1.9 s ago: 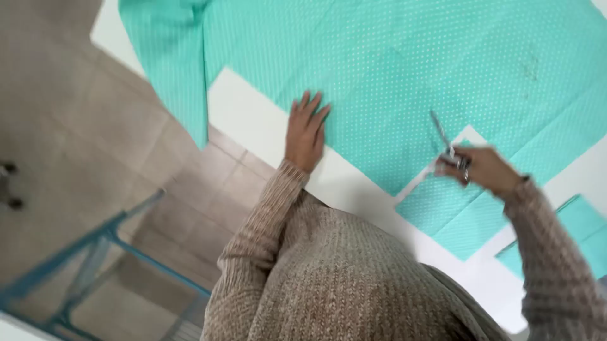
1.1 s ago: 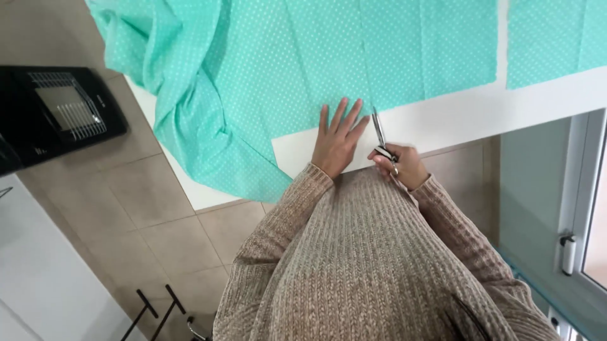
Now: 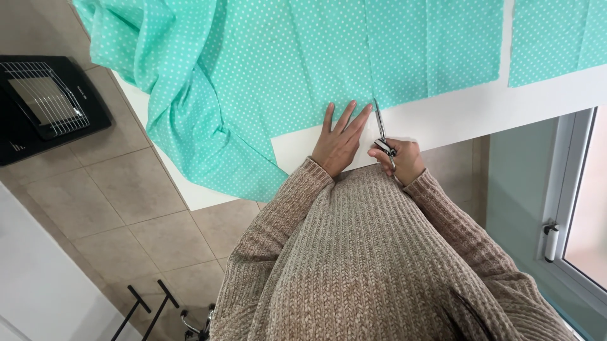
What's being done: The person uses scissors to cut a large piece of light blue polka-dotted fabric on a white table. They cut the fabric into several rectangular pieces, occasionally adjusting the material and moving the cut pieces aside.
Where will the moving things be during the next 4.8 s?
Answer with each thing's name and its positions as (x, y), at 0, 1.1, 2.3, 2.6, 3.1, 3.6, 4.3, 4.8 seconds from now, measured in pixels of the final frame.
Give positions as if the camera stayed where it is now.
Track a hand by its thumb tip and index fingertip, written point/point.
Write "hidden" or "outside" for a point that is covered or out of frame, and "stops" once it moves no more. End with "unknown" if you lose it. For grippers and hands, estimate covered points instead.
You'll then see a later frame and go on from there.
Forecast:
metal scissors: (383, 138) (378, 121) (379, 106) (378, 100) (378, 93) (377, 84) (376, 70) (377, 67)
left hand: (357, 130)/(369, 111) (355, 130)/(367, 110) (341, 134)/(350, 116) (341, 135)/(350, 118) stops
right hand: (368, 153)/(375, 158) (363, 133)/(373, 145) (366, 120)/(372, 130) (365, 113)/(371, 123) (363, 108)/(368, 116) (361, 98)/(369, 111) (361, 85)/(366, 96) (361, 81)/(365, 92)

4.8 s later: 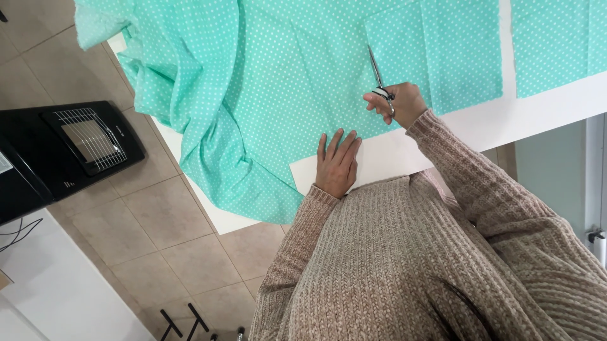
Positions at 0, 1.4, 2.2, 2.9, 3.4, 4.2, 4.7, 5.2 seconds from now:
metal scissors: (380, 83) (374, 62) (415, 65) (436, 97) (478, 91) (461, 55) outside outside
turquoise polka-dot fabric rectangle: (435, 57) (435, 57) (435, 57) (405, 82) (403, 106) (420, 113) outside outside
left hand: (354, 153)/(361, 137) (352, 159)/(359, 139) (351, 153)/(359, 136) (372, 120)/(368, 99) (378, 102)/(356, 82) (376, 98)/(372, 80) outside/(584, 47) outside
right hand: (366, 98)/(372, 107) (354, 77)/(368, 90) (399, 78)/(409, 65) (422, 114)/(431, 95) (459, 109)/(467, 99) (438, 79)/(456, 63) outside outside

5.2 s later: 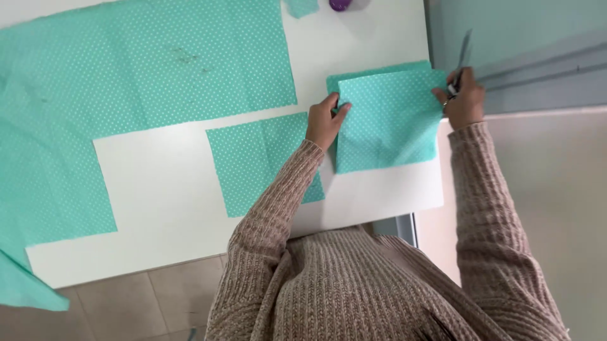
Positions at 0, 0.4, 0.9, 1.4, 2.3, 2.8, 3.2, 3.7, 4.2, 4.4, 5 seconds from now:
metal scissors: (458, 74) (454, 74) (450, 108) (394, 119) (259, 128) (213, 97) (203, 100) (104, 227) (202, 169) (195, 147) (218, 185)
large turquoise polka-dot fabric: (66, 104) (66, 104) (66, 104) (66, 104) (66, 104) (120, 142) (103, 153) (43, 178) stops
turquoise polka-dot fabric rectangle: (389, 120) (396, 123) (383, 118) (362, 150) stops
turquoise polka-dot fabric rectangle: (258, 163) (258, 163) (258, 163) (258, 163) (220, 165) (214, 154) (193, 155) (77, 252) (134, 203) (142, 194) (154, 184)
left hand: (349, 102)/(339, 95) (364, 112)/(349, 105) (356, 152)/(341, 135) (322, 180)/(317, 167) (73, 234)/(70, 224) (100, 237)/(87, 220) (91, 260)/(69, 246) (73, 251)/(73, 188) (95, 226)/(81, 190) (99, 202)/(83, 179) (114, 220)/(94, 200)
right hand: (433, 90)/(450, 82) (432, 86)/(446, 79) (427, 122)/(446, 114) (386, 132)/(394, 127) (247, 141)/(250, 131) (215, 107)/(212, 102) (205, 108)/(195, 100) (103, 243)/(81, 230) (191, 181)/(191, 169) (187, 161)/(186, 147) (205, 200)/(217, 189)

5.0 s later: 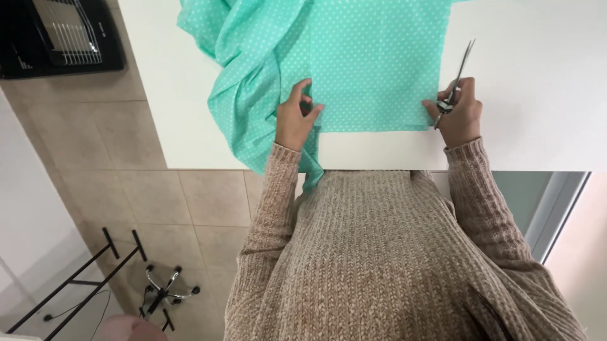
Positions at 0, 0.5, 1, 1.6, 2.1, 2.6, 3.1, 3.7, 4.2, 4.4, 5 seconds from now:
metal scissors: (455, 85) (453, 92) (457, 93) (455, 91) (470, 26) (473, 23) outside (493, 45) (426, 28) (397, 30) (400, 34)
turquoise polka-dot fabric rectangle: (376, 71) (380, 71) (382, 69) (381, 71) (379, 81) (379, 79) (379, 80) (378, 90) (378, 90) (378, 90) (382, 103)
left hand: (323, 108)/(310, 80) (322, 112)/(310, 85) (323, 109)/(310, 84) (325, 106)/(310, 81) (330, 65)/(312, 28) (325, 56)/(315, 28) (318, 46)/(309, 20) (355, 70)/(349, 35) (341, 59)/(342, 54) (355, 70)/(349, 67) (347, 75)/(346, 66)
right hand: (424, 103)/(451, 90) (422, 107)/(450, 92) (429, 107)/(452, 99) (427, 109)/(451, 100) (440, 34)/(467, 23) (447, 27)/(470, 16) outside (475, 65)/(480, 50) (412, 51)/(419, 21) (398, 60)/(397, 28) (398, 69)/(401, 37)

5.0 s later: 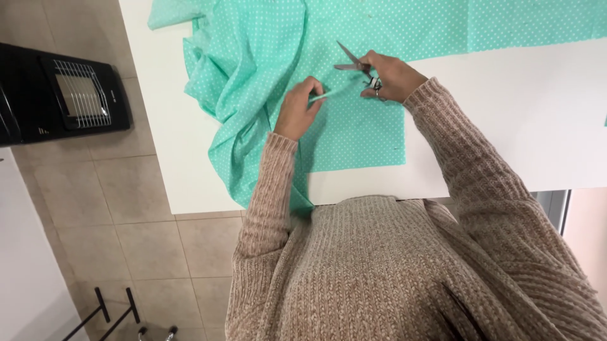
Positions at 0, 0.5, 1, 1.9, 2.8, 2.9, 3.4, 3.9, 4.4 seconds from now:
metal scissors: (362, 67) (398, 74) (403, 98) (405, 107) (410, 116) (411, 114) (415, 117) (411, 116) (409, 116)
turquoise polka-dot fabric rectangle: (356, 125) (350, 112) (345, 100) (350, 103) stops
left hand: (320, 102)/(318, 94) (307, 119)/(291, 88) (301, 101)/(289, 91) (315, 117)/(303, 119) (308, 137)/(298, 139) stops
right hand: (366, 96)/(363, 69) (389, 102)/(397, 82) (382, 116)/(400, 105) (388, 121)/(403, 111) (395, 131)/(410, 121) (394, 131)/(411, 119) (397, 133)/(414, 120) (395, 132)/(409, 121) (395, 133)/(408, 120)

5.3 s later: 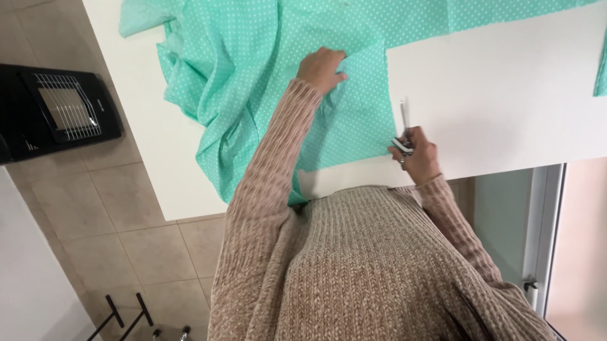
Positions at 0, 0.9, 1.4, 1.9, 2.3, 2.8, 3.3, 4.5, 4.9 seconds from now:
metal scissors: (406, 135) (408, 64) (407, 86) (407, 91) (412, 97) (413, 99) (415, 100) (411, 57) (414, 54)
turquoise polka-dot fabric rectangle: (353, 109) (340, 109) (346, 113) stops
left hand: (343, 77)/(342, 63) (297, 120)/(285, 118) (299, 132)/(289, 115) (302, 145)/(293, 142) (299, 149)/(292, 152) (301, 151)/(294, 154) (300, 148)/(291, 141) (350, 124)/(338, 97) (347, 121)/(333, 95)
right hand: (392, 147)/(404, 138) (386, 83)/(403, 69) (393, 102)/(407, 87) (392, 111)/(408, 96) (395, 114)/(410, 102) (396, 118)/(412, 104) (398, 119)/(414, 105) (390, 71)/(407, 58) (392, 69)/(410, 56)

